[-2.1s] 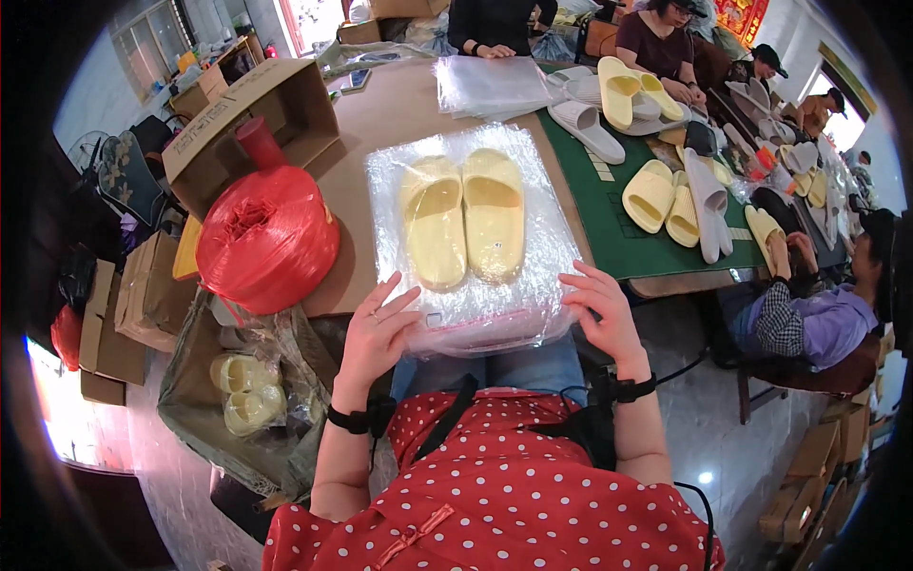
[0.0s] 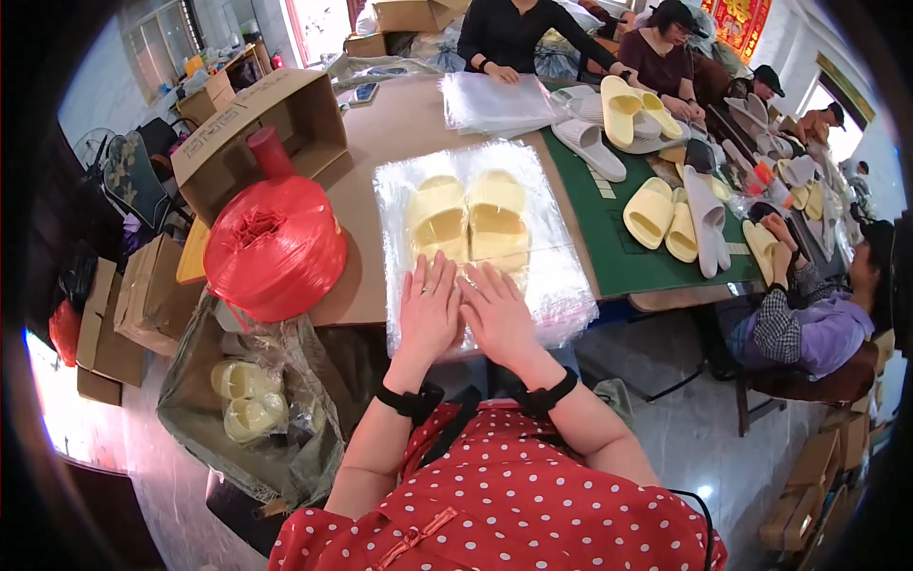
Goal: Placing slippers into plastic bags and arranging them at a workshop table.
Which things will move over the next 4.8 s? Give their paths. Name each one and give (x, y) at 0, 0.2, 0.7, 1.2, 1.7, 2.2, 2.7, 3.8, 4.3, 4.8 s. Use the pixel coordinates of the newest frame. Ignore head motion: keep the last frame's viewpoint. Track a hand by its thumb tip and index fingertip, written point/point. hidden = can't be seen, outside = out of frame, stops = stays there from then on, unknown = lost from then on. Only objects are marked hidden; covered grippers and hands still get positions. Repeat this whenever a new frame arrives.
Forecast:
bagged pair of yellow slippers: (468, 228) (467, 231) (468, 236) (468, 238) (472, 233) (472, 229) (481, 202) (425, 227) (219, 392) (277, 386)
left hand: (456, 295)/(449, 263) (458, 296)/(450, 265) (456, 295)/(406, 261) (450, 285)/(411, 263) (455, 273)/(420, 248) (449, 280)/(430, 241) (433, 304)/(426, 251) (426, 323)/(416, 296) (230, 423)/(199, 408) (275, 411)/(256, 389)
right hand: (464, 309)/(462, 276) (505, 293)/(515, 263) (509, 284)/(537, 260) (509, 285)/(530, 262) (514, 284)/(529, 262) (519, 285)/(536, 258) (541, 287)/(567, 246) (485, 331)/(504, 291) (506, 310)/(518, 277) (495, 310)/(510, 278)

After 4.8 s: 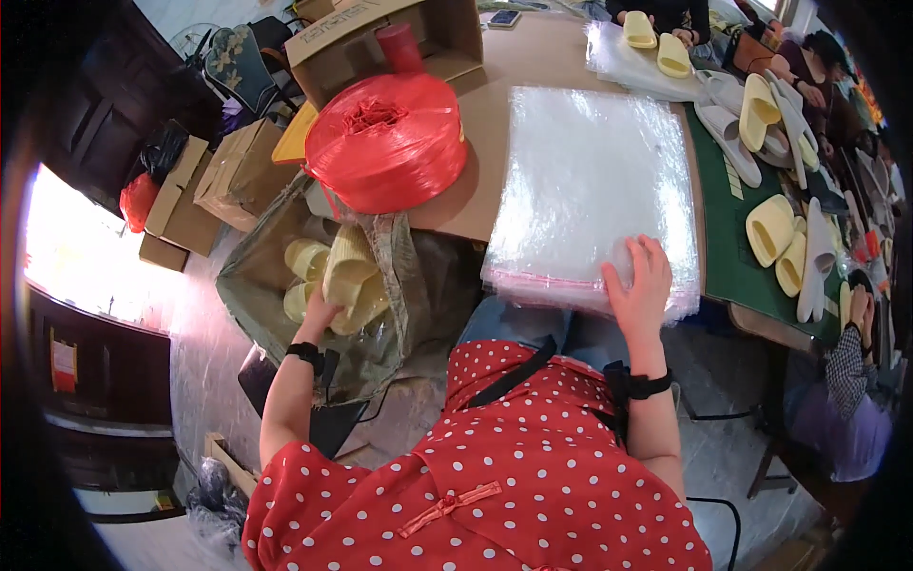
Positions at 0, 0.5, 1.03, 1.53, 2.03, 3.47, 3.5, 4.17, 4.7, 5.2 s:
bagged pair of yellow slippers: (354, 278) (368, 291) hidden hidden hidden hidden hidden hidden hidden hidden
pair of gray slippers: (816, 261) (816, 261) (816, 261) (816, 261) (816, 261) (714, 116) (683, 116) (629, 206) (622, 204) (630, 197)
left hand: (344, 302)/(331, 277) (376, 295)/(374, 305) (452, 326)/(458, 329) (392, 313)/(398, 314) (455, 230)/(459, 181) (581, 262)/(582, 224) stops
right hand: (605, 269)/(630, 242) (427, 320)/(446, 318) (418, 331)/(410, 326) (441, 333)/(455, 323) (487, 335)/(480, 298) (731, 222)/(755, 195) (702, 220)/(726, 185) (622, 290)/(636, 250) (620, 216)/(640, 208) (635, 188)/(648, 195)

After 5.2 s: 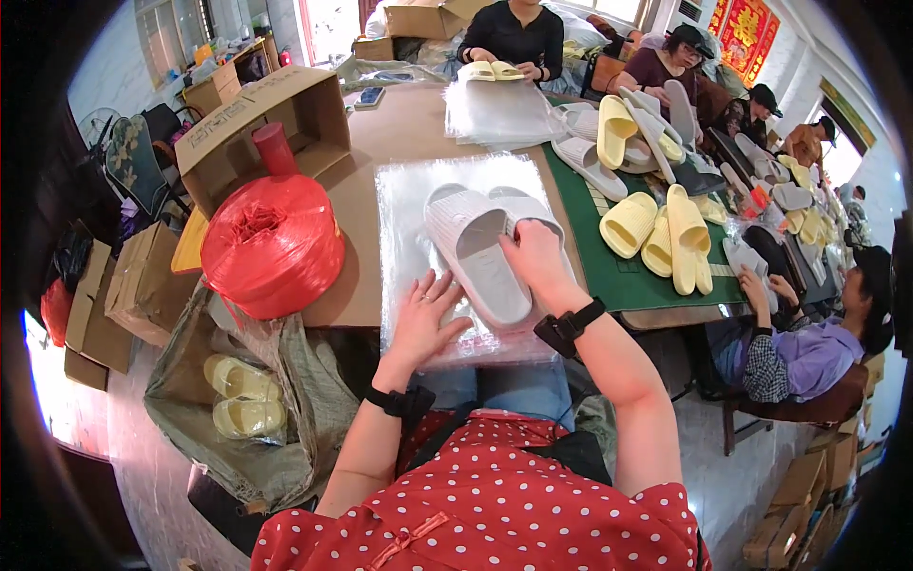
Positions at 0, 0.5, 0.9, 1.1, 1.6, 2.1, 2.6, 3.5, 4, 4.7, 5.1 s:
pair of gray slippers: (496, 250) (492, 254) (487, 248) (490, 249) (605, 284) (544, 336) (535, 337) (484, 264) (470, 238) (476, 252) (476, 252)
left hand: (468, 323)/(460, 287) (467, 324)/(459, 287) (466, 324)/(458, 285) (467, 325)/(459, 283) (475, 316)/(464, 274) (459, 275)/(461, 261) (477, 285)/(486, 260) (506, 316)/(529, 286) (438, 309)/(442, 265) (396, 332)/(392, 294) (386, 353)/(394, 320)
right hand: (499, 240)/(513, 242) (496, 244)/(506, 235) (482, 243)/(501, 239) (487, 238)/(502, 242) (610, 296)/(614, 278) (570, 351)/(571, 334) (541, 350)/(552, 350) (489, 282)/(495, 274) (458, 231)/(472, 217) (576, 322)/(565, 301) (572, 330)/(565, 321)

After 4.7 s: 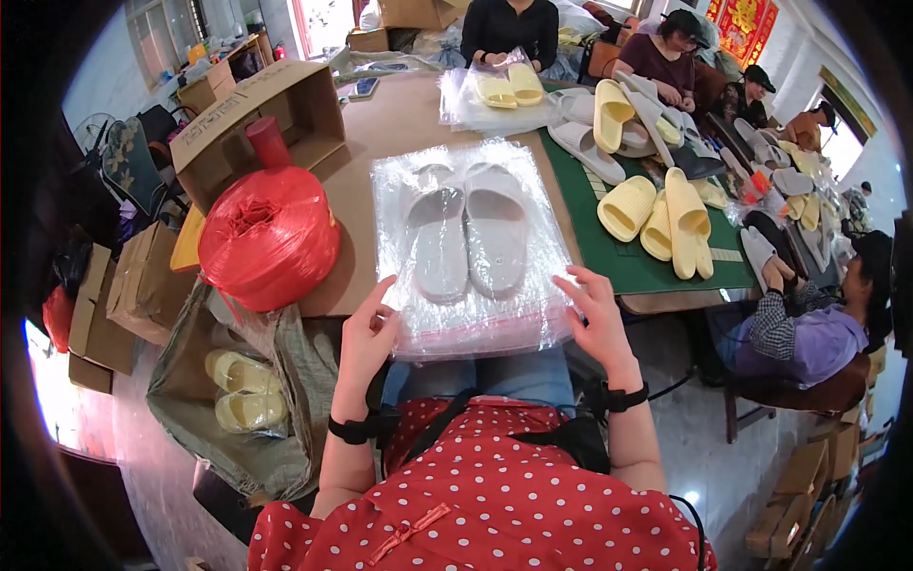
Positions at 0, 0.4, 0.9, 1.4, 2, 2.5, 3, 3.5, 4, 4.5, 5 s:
pair of gray slippers: (466, 231) (466, 231) (466, 231) (466, 231) (466, 231) (466, 231) (466, 231) (466, 231) (466, 231) (473, 237) (487, 232)
clear plastic bag: (468, 243) (469, 243) (469, 245) (469, 243) (470, 237) (471, 231) (472, 228) (473, 230) (471, 228) (471, 234) (482, 222)
left hand: (393, 318)/(388, 280) (384, 340)/(391, 307) (397, 343)/(413, 325) (401, 332)/(388, 333) (399, 281)/(395, 286) (400, 285)/(394, 288) (441, 295)/(431, 264) (441, 295)/(431, 264) (440, 296)/(430, 265) (442, 293)/(410, 267) (466, 279)/(433, 242)
right hand: (575, 305)/(563, 283) (571, 313)/(564, 304) (559, 317)/(555, 308) (564, 295)/(566, 292) (557, 268)/(559, 271) (453, 315)/(447, 281) (463, 312)/(459, 280) (533, 275)/(558, 245) (477, 293)/(491, 260) (507, 281)/(537, 252) (512, 281)/(538, 253)

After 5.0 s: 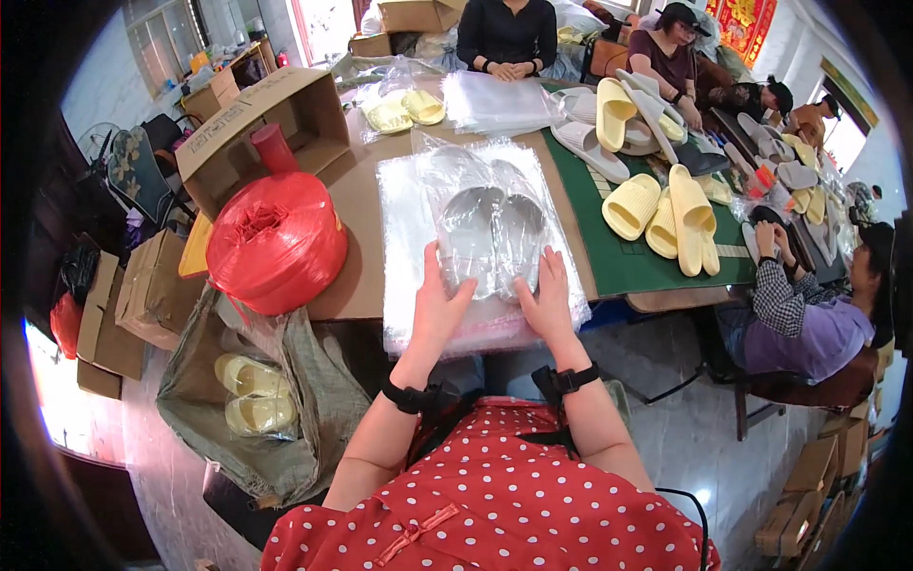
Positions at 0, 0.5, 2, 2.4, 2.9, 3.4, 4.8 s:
pair of gray slippers: (489, 236) (491, 204) (201, 285) (242, 389) (249, 361) (258, 349) (251, 354)
clear plastic bag: (486, 226) (493, 197) (198, 281) (242, 388) (250, 361) (259, 349) (251, 354)
pair of yellow slippers: (693, 221) (693, 221) (693, 221) (693, 221) (693, 221) (693, 221) (657, 205)
left hand: (471, 282)/(438, 246) (446, 306)/(412, 251) (242, 351)/(227, 347) (256, 402)/(229, 410) (271, 356)/(267, 353) (278, 358)/(292, 354) (458, 305)/(454, 278)
right hand: (518, 284)/(542, 255) (533, 287)/(590, 242) (496, 319)/(498, 293) (507, 299)/(507, 287) (502, 308)/(503, 299) (501, 310)/(504, 299) (658, 220)/(674, 220)

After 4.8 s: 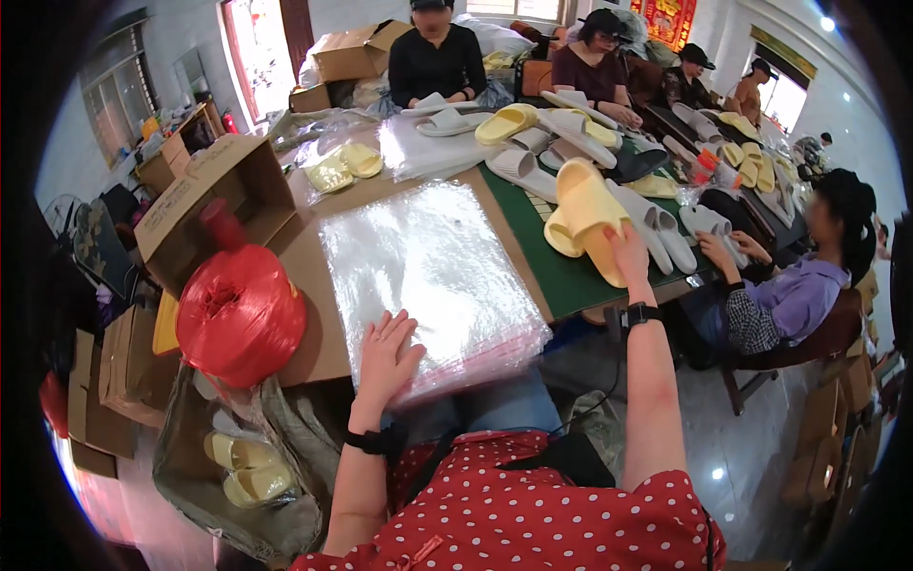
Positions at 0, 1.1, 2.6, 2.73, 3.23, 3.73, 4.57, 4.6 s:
pair of yellow slippers: (595, 218) (383, 288) (478, 275) (476, 267) (446, 315) (542, 305) (451, 379) (448, 383)
left hand: (419, 349)/(412, 324) (422, 348)/(405, 310) (427, 349)/(419, 321) (426, 350)/(417, 323) (427, 355)/(414, 321) (440, 341)/(419, 300) (403, 310)/(407, 300) (403, 307)/(407, 296)
right hand: (603, 230)/(619, 226) (389, 291)/(415, 259) (489, 256)/(502, 258) (491, 254)/(505, 259) (463, 301)/(475, 300) (565, 292)/(572, 298) (514, 377)/(514, 356) (505, 386)/(506, 364)

